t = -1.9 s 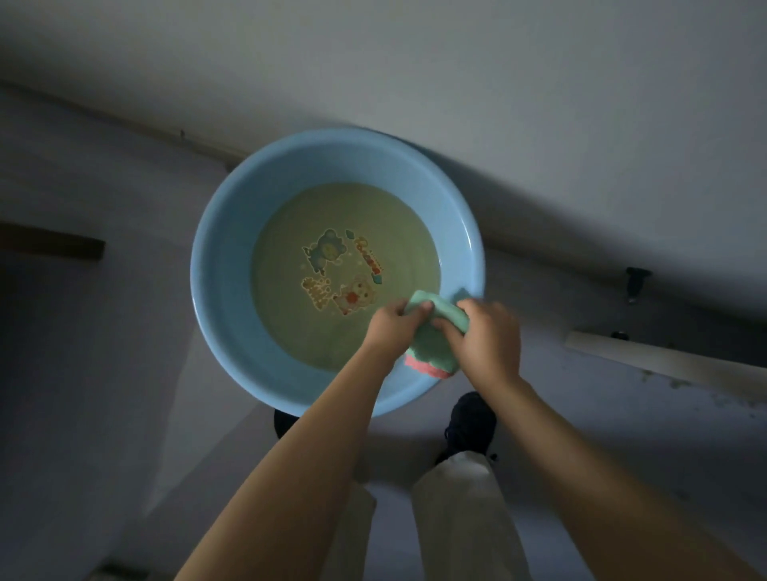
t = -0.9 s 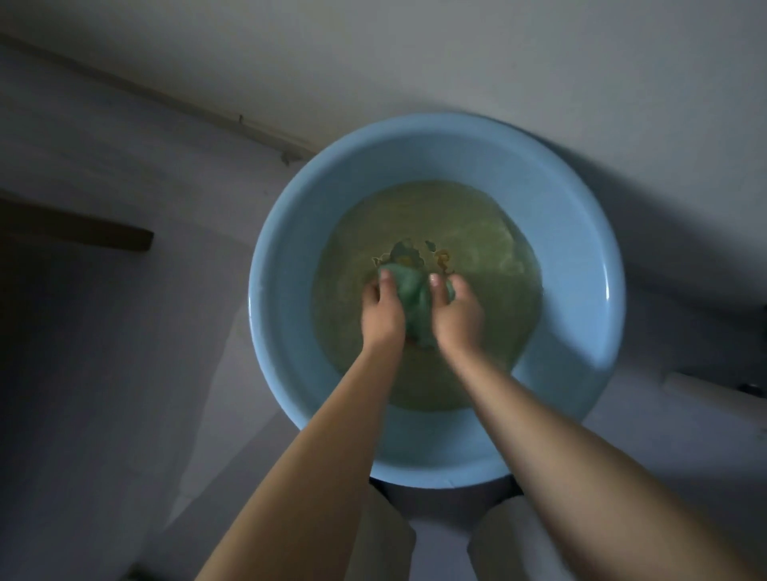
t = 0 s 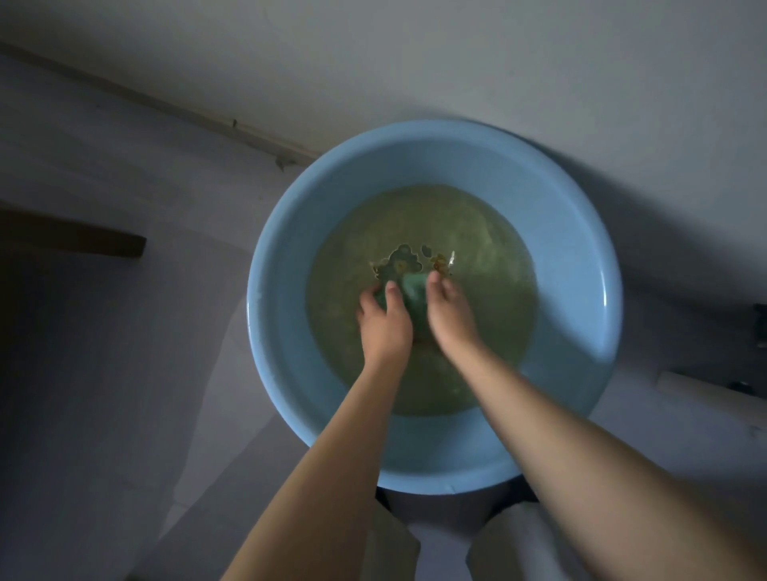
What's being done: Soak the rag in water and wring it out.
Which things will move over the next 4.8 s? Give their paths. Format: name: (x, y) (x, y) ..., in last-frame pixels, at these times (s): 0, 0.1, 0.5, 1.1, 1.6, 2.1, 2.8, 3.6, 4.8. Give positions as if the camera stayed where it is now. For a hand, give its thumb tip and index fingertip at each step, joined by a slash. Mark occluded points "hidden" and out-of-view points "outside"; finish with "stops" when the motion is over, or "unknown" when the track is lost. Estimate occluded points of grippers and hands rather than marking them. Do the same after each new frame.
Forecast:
green and pink rag: (415, 297) (408, 294) (414, 292) (423, 289) (455, 298) (428, 296) (422, 285) (412, 269) hidden
left hand: (389, 281)/(378, 280) (382, 272)/(377, 276) (393, 259)/(415, 286) (409, 280)/(407, 256) (428, 252)/(446, 277) (408, 277)/(420, 265) (399, 253)/(418, 314) (388, 252)/(392, 289) (400, 249)/(410, 306)
right hand: (435, 271)/(424, 276) (422, 269)/(403, 278) (426, 250)/(405, 290) (432, 278)/(421, 284) (468, 263)/(446, 275) (442, 263)/(426, 276) (429, 263)/(429, 272) (431, 229)/(416, 264) (426, 229)/(415, 259)

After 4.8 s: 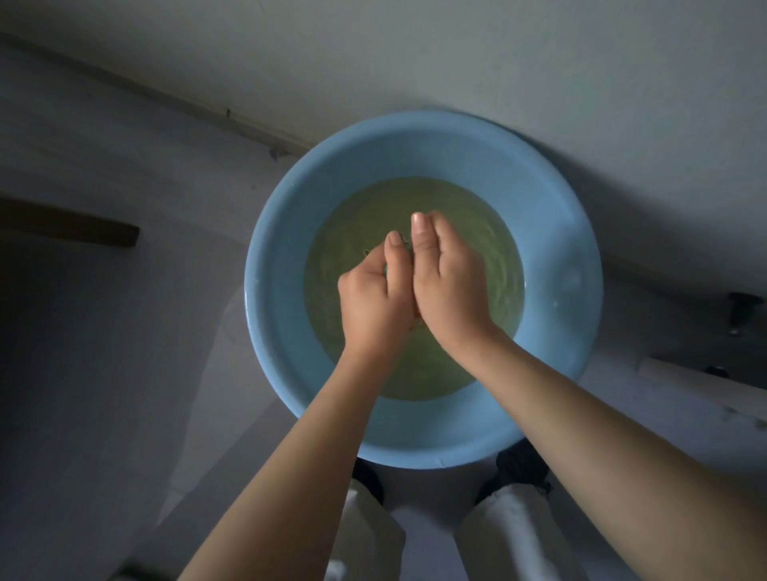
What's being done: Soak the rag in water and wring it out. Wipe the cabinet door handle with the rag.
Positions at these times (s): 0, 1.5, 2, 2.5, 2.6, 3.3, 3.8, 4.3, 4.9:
left hand: (392, 234)/(402, 288) (652, 122)/outside unknown
right hand: (416, 215)/(407, 244) outside unknown

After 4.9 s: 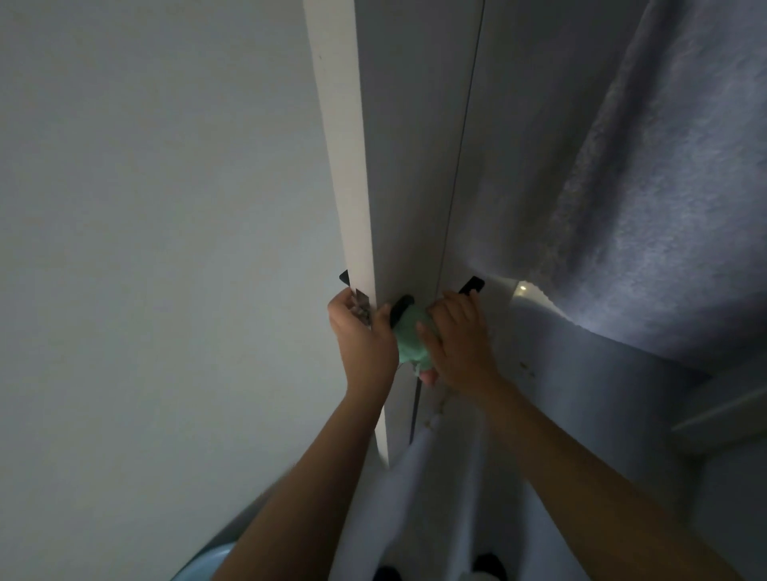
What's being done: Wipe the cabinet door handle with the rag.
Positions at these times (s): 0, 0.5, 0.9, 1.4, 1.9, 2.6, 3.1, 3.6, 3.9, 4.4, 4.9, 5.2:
green and pink rag: (415, 338) (418, 335) (417, 329) (415, 322) (426, 323) (446, 322) (445, 328) (439, 338) (434, 339) (429, 340) (456, 322) (439, 335)
right hand: (426, 319)/(430, 318) (427, 313)/(429, 313) (434, 298)/(439, 314) (407, 311)/(422, 316) (411, 311)/(423, 322) (435, 280)/(452, 306) (434, 284)/(456, 314) (409, 297)/(434, 324) (408, 302)/(431, 324) (404, 303)/(429, 325) (426, 283)/(456, 304) (417, 301)/(456, 323)

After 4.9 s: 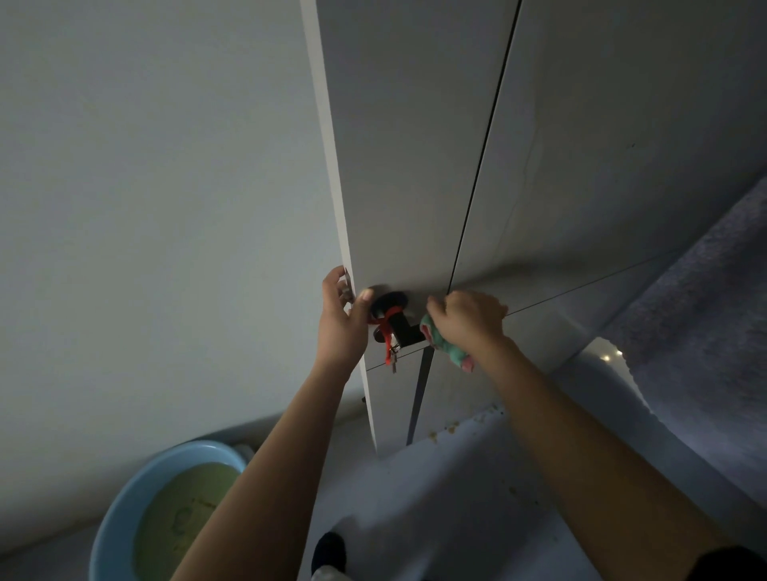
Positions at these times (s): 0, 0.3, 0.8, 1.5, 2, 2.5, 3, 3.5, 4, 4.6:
green and pink rag: (445, 341) (416, 345) (445, 325) (465, 326) (466, 337) (401, 339) (444, 339) (498, 362) (517, 500) outside
white door with black lever handles: (485, 213) (485, 213) (485, 213) (485, 213) (485, 213) (485, 213) (485, 213) (485, 213) (575, 308) outside
left hand: (368, 289)/(347, 266) (369, 290)/(346, 269) (369, 290)/(346, 266) (368, 290)/(346, 266) (368, 290)/(346, 266) (370, 291)/(347, 269) (371, 295)/(350, 272) (390, 322)/(365, 298) (467, 433)/(435, 399) outside
right hand: (431, 291)/(452, 324) (410, 304)/(437, 341) (440, 295)/(456, 306) (472, 281)/(467, 313) (455, 282)/(463, 320) (398, 311)/(421, 346) (439, 291)/(459, 332) (531, 326)/(534, 360) (579, 474)/(555, 489) outside

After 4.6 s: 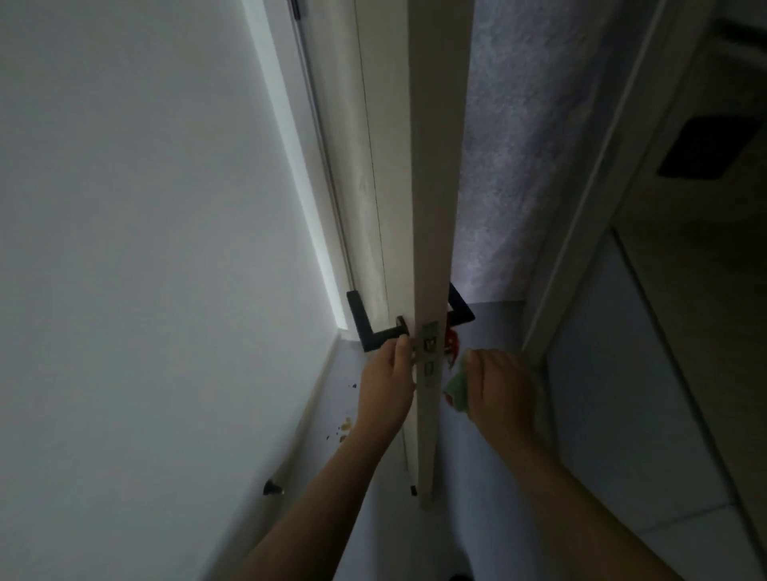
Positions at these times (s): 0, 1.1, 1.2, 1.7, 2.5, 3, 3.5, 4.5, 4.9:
green and pink rag: (457, 387) (515, 276) (491, 272) (514, 295) (510, 286) (513, 281) (497, 292) (481, 295) (470, 290)
white door with black lever handles: (401, 216) (481, 167) (491, 165) (494, 173) stops
left hand: (403, 335)/(423, 343) (486, 256)/(493, 275) (476, 255)/(478, 271) (457, 257)/(463, 261) (457, 260)/(466, 264) (463, 257)/(464, 258) stops
right hand: (472, 349)/(472, 375) (536, 255)/(533, 260) (506, 250)/(511, 254) (474, 274)/(470, 277) (468, 261)/(470, 277) (487, 278)/(502, 281) (505, 283)/(532, 277) (509, 279)/(498, 289) (500, 275)/(488, 284)

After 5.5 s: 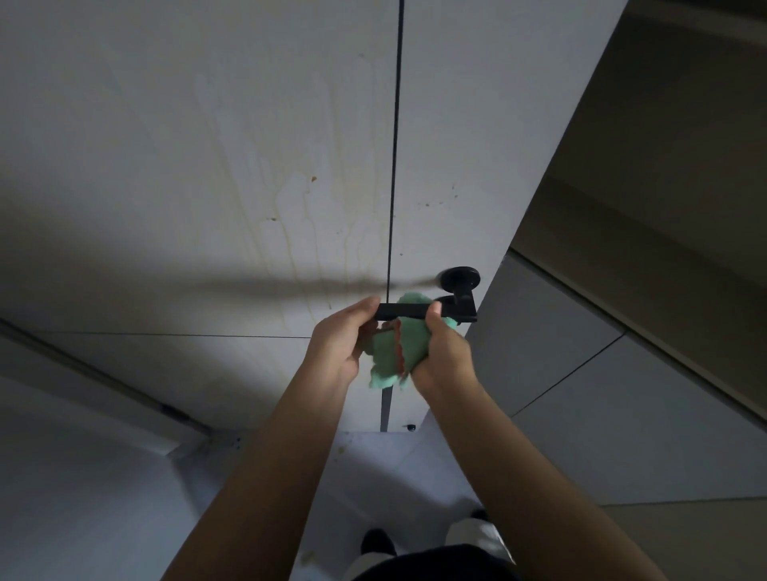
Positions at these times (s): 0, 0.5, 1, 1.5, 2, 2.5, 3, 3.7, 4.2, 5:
green and pink rag: (405, 344) (400, 329) (380, 325) (374, 333) (424, 328) (457, 316) (468, 320) (469, 341) (522, 413) outside
white door with black lever handles: (357, 184) (357, 185) (357, 187) (357, 189) (354, 185) (353, 180) (350, 181) (344, 191) (341, 274) outside
left hand: (377, 301)/(381, 307) (380, 299)/(389, 307) (343, 306)/(366, 306) (346, 309)/(359, 305) (381, 305)/(381, 303) (380, 302)/(379, 302) (379, 303)/(378, 303) (376, 318)/(376, 314) (379, 386)/(355, 377) outside
right hand: (426, 302)/(402, 308) (402, 295)/(395, 309) (373, 298)/(371, 313) (369, 307)/(366, 317) (419, 297)/(423, 318) (448, 276)/(462, 300) (472, 280)/(473, 306) (456, 306)/(465, 335) (502, 398)/(507, 413) outside

